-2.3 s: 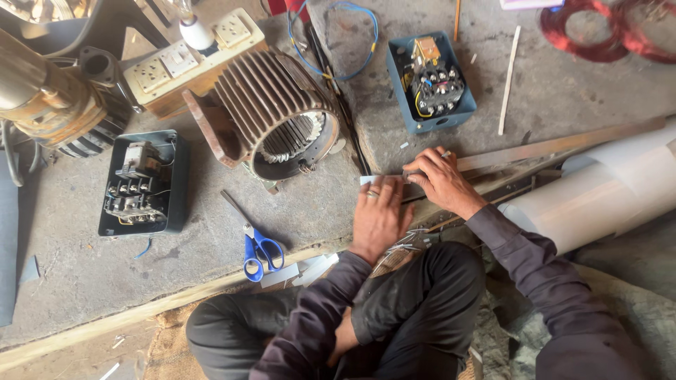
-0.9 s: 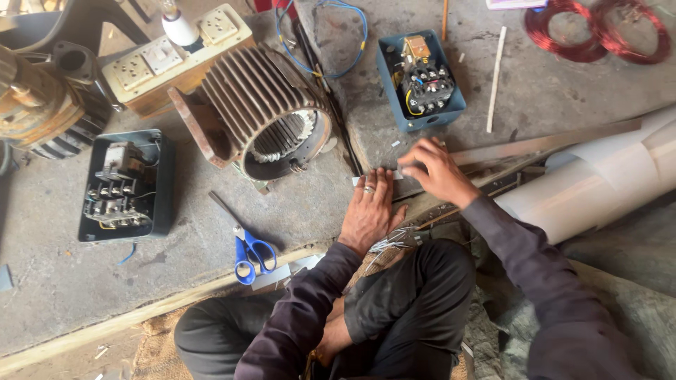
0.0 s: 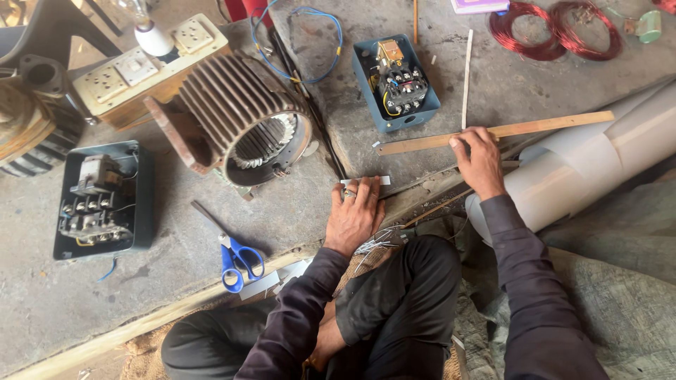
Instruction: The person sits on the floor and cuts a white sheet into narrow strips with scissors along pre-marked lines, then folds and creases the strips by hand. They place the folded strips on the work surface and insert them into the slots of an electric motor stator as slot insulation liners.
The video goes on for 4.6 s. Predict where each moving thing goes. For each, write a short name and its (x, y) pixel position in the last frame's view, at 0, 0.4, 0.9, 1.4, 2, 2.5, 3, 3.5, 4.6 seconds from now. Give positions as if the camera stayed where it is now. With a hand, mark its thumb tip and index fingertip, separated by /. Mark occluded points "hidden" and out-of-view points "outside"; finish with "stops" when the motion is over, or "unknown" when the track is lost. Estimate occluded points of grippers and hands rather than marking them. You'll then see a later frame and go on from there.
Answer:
white insulation paper strip: (365, 182) (366, 181) (376, 177) (382, 188) (391, 235) (376, 252) (367, 259) (367, 266) (389, 260)
left hand: (386, 196)/(375, 167) (385, 197)/(378, 166) (365, 188)/(354, 156) (383, 203)/(369, 184) (386, 233)/(387, 230) (371, 240)/(373, 232) (313, 238)/(333, 220) (313, 240)/(326, 221) (390, 265)/(394, 264)
right hand: (442, 128)/(448, 123) (433, 138)/(441, 124) (386, 191)/(385, 173) (386, 215)/(389, 197) (432, 225)/(433, 192) (382, 233)/(380, 222) (379, 248)/(379, 238) (377, 252)/(376, 243) (433, 238)/(424, 212)

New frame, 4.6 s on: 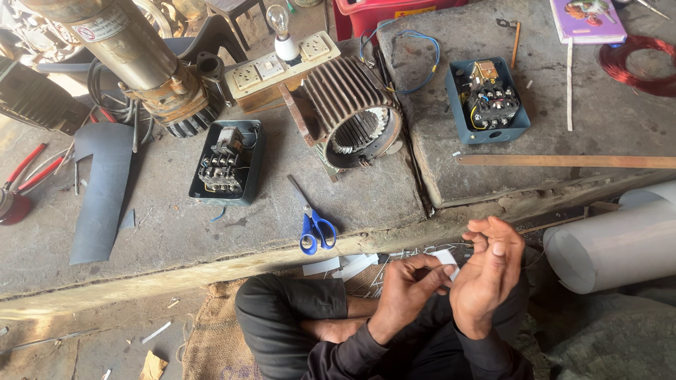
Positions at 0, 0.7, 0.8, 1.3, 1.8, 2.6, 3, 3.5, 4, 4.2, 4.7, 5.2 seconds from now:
white insulation paper strip: (448, 265) (416, 254) (415, 273) (424, 272) (431, 262) (429, 262) (424, 273) (419, 273) (415, 268) (362, 205) (427, 178) (429, 188)
left hand: (448, 270)/(452, 270) (407, 248)/(411, 237) (401, 243)/(406, 234) (399, 254)/(412, 241) (431, 279)/(432, 275) (424, 278)/(427, 271) (416, 253)/(418, 245) (413, 250)/(415, 243) (414, 243)/(414, 238) (406, 212)/(405, 206) (456, 189)/(456, 170) (476, 221)/(452, 182)
right hand: (498, 244)/(493, 219) (417, 258)/(422, 241) (419, 254)/(425, 241) (424, 255)/(424, 245) (465, 249)/(456, 224) (431, 244)/(429, 232) (429, 250)/(425, 240) (426, 249)/(420, 238) (425, 244)/(423, 235) (470, 185)/(467, 175) (447, 175)/(447, 158) (447, 178)/(449, 172)

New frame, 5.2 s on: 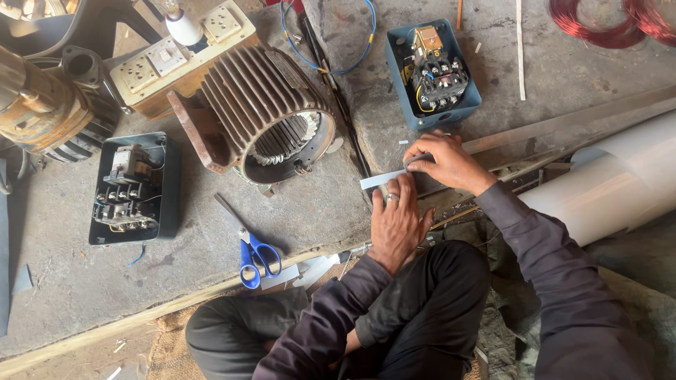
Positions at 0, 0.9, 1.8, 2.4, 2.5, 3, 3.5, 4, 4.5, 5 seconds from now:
white insulation paper strip: (383, 178) (387, 182) (384, 181) (385, 176) (386, 174) (388, 215) (390, 258) (396, 243) (374, 257) (349, 275)
left hand: (436, 207)/(407, 169) (434, 209)/(411, 171) (417, 208)/(402, 174) (419, 199)/(406, 161) (423, 196)/(406, 157) (417, 197)/(412, 194) (390, 239)/(393, 231) (377, 272)/(384, 269) (366, 277)/(348, 252) (354, 276)/(352, 260)
right hand: (401, 165)/(402, 158) (401, 161)/(401, 152) (412, 177)/(408, 169) (406, 176)/(402, 167) (401, 167)/(401, 159) (447, 192)/(449, 182) (399, 226)/(397, 221) (412, 219)/(411, 218) (388, 249)/(391, 242) (359, 286)/(352, 274)

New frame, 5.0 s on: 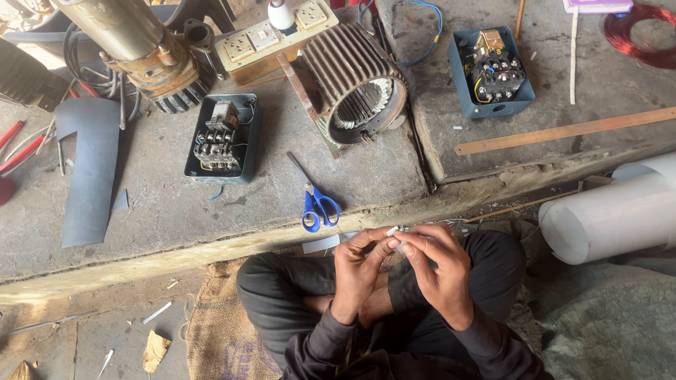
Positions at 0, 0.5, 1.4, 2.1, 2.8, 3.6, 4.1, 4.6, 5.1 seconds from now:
white insulation paper strip: (394, 235) (397, 241) (401, 267) (394, 246) (371, 235) (372, 233) (371, 234) (373, 230) (372, 193)
left hand: (397, 240)/(397, 226) (393, 245)/(396, 235) (384, 253)/(390, 246) (380, 244)/(381, 230) (369, 247)/(367, 229) (367, 239)/(366, 232) (370, 244)/(366, 237) (369, 239)/(367, 232) (366, 206)/(366, 193)
right hand: (405, 242)/(400, 230) (397, 253)/(401, 235) (399, 300)/(389, 247) (384, 251)/(391, 229) (375, 241)/(380, 229) (374, 240)/(380, 228) (375, 243)/(379, 232) (375, 237)/(379, 227) (383, 196)/(383, 186)

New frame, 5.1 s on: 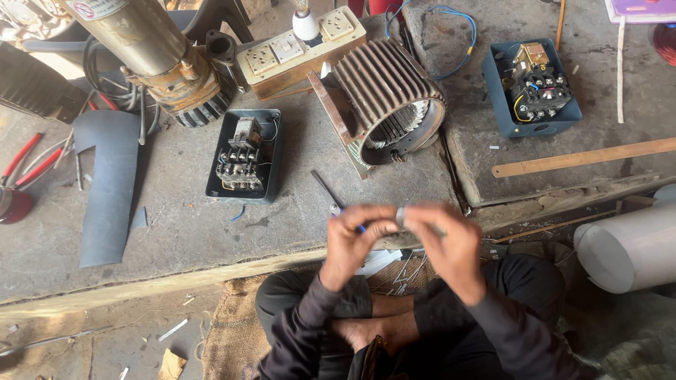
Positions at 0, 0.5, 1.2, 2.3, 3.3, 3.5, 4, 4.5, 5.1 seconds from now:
white insulation paper strip: (400, 215) (403, 146) (417, 155) (422, 156) stops
left hand: (393, 227)/(393, 214) (317, 146)/(319, 137) (322, 150)/(325, 141) (325, 148)/(329, 140) (327, 149)/(332, 141) stops
right hand: (412, 219)/(413, 209) (405, 151)/(407, 145) (411, 148)/(413, 144) (410, 149)/(421, 137) (410, 145)/(422, 143) (412, 144)/(423, 141) (411, 144)/(422, 144) (412, 154)/(423, 147) (417, 145)/(421, 143)

